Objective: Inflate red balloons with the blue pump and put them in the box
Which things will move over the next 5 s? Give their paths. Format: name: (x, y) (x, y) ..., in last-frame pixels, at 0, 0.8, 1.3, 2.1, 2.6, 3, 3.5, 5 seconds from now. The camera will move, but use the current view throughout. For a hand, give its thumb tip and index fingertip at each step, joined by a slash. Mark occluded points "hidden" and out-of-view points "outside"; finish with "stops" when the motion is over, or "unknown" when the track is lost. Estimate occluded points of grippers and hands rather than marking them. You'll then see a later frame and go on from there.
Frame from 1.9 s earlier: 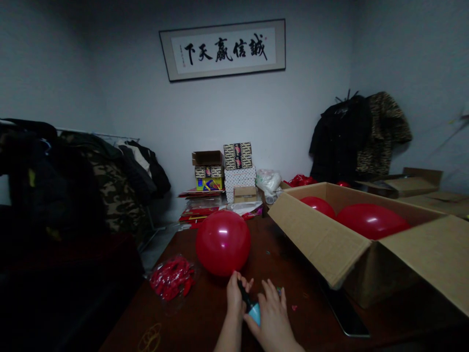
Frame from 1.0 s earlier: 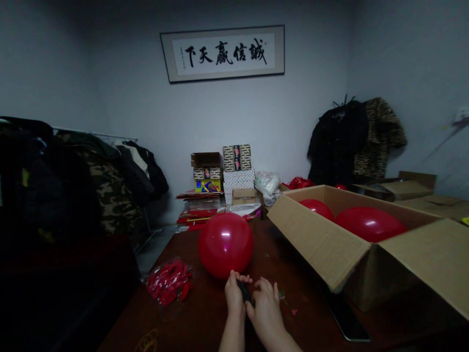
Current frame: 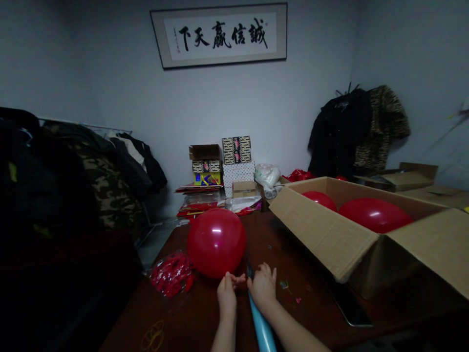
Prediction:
red balloon: (216, 242) (222, 243) (225, 243) (183, 255) (181, 245) (198, 238) (195, 234) (193, 229)
blue hand pump: (261, 318) (271, 320) stops
right hand: (252, 277)/(254, 274) (279, 277)/(275, 275) (268, 278)/(264, 282) (230, 269)/(225, 269) (227, 274)/(224, 275) (231, 273)/(228, 273) (234, 274)/(232, 275) (231, 269)/(230, 269)

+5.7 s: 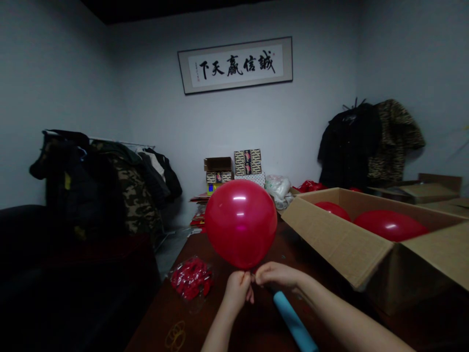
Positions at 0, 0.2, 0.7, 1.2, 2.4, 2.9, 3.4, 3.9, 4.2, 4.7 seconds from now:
red balloon: (240, 224) (238, 229) (245, 246) (216, 244) (232, 247) (245, 266) (241, 269) (237, 247) (242, 244) (253, 252)
rubber band: (253, 275) (252, 272) (247, 273) (244, 266) (241, 271) (240, 271) (241, 276) (239, 284) (238, 282) (235, 271)
left hand: (251, 270)/(252, 287) (250, 270)/(251, 283) (242, 268)/(242, 283) (247, 265)/(246, 281) (244, 265)/(245, 284) (249, 276)/(244, 296) (249, 287)/(244, 309) (246, 287)/(237, 312) (244, 285)/(237, 310) (235, 273)/(237, 274)
right hand: (258, 280)/(259, 282) (260, 267)/(255, 275) (256, 278)/(262, 285) (247, 263)/(248, 264) (247, 273)/(242, 272) (238, 267)/(234, 263) (244, 295)/(236, 269) (244, 293)/(233, 282) (241, 286)/(237, 280) (241, 272)/(237, 272)

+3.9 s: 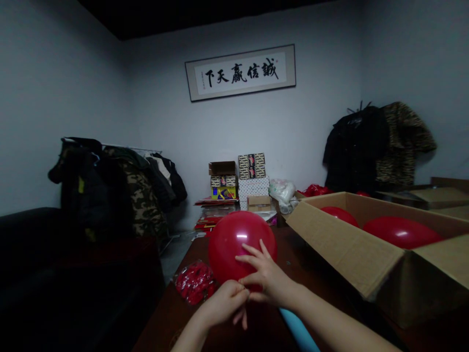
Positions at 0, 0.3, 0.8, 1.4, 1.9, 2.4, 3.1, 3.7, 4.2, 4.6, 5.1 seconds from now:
red balloon: (242, 250) (247, 248) (258, 256) (251, 266) (254, 281) (233, 268) (241, 289) (231, 284) (248, 279) (245, 267) (230, 286)
rubber band: (245, 288) (244, 286) (240, 275) hidden hidden (229, 279) (226, 280) (229, 274) (233, 273) (232, 271) hidden
left hand: (252, 292)/(243, 317) (249, 289)/(243, 315) (240, 277)/(242, 278) (239, 279)/(244, 275) (234, 281)/(237, 281) (223, 281)/(224, 284) (214, 273)/(214, 287) (221, 271)/(226, 285) (232, 274)/(228, 287) (233, 273)/(230, 281) (229, 262)/(229, 278)
right hand: (249, 297)/(239, 286) (247, 290)/(242, 284) (246, 276)/(242, 275) (242, 276)/(239, 276) (235, 280)/(236, 277) (236, 277)/(233, 274) (238, 281)/(236, 278) (238, 273)/(235, 272) (235, 274)/(231, 273) (236, 273)/(232, 271) (230, 275)/(233, 269)

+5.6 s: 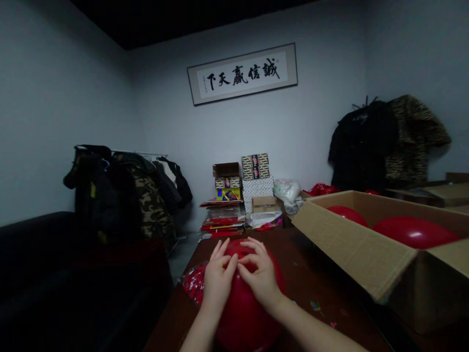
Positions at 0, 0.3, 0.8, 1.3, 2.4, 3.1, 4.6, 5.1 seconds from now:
red balloon: (247, 295) (245, 295) (238, 285) (236, 281) (246, 293) (242, 298) (255, 291) (262, 293)
left hand: (236, 256)/(239, 268) (237, 258)/(240, 271) (240, 267)/(244, 273) (245, 282)/(250, 284) (237, 274)/(242, 279) (244, 280)/(247, 285) (247, 291)/(254, 290) (246, 292)/(252, 294)
right hand: (240, 263)/(239, 265) (244, 263)/(245, 265) (248, 268)/(247, 269) (254, 283)/(251, 281) (255, 282)/(255, 284) (256, 286)/(256, 287) (252, 283)/(250, 260) (254, 296)/(243, 275)

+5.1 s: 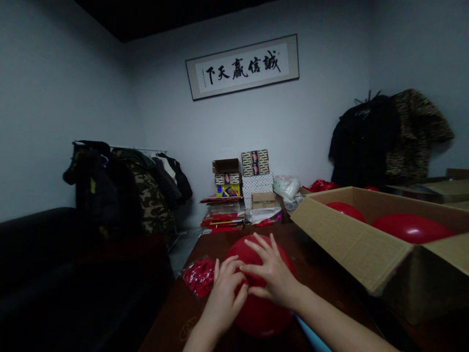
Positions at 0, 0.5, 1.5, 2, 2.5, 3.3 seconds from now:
red balloon: (259, 286) (259, 288) (250, 278) (248, 281) (243, 286) (242, 280)
left hand: (243, 284)/(249, 287) (244, 283)/(248, 282) (235, 278)/(240, 276) (231, 279)/(234, 282) (233, 277)/(237, 276) (238, 283)/(243, 283)
right hand: (251, 289)/(240, 268) (250, 282)/(245, 278) (244, 276)/(242, 278) (245, 275)/(241, 275) (245, 279)/(242, 277) (247, 280)/(242, 275)

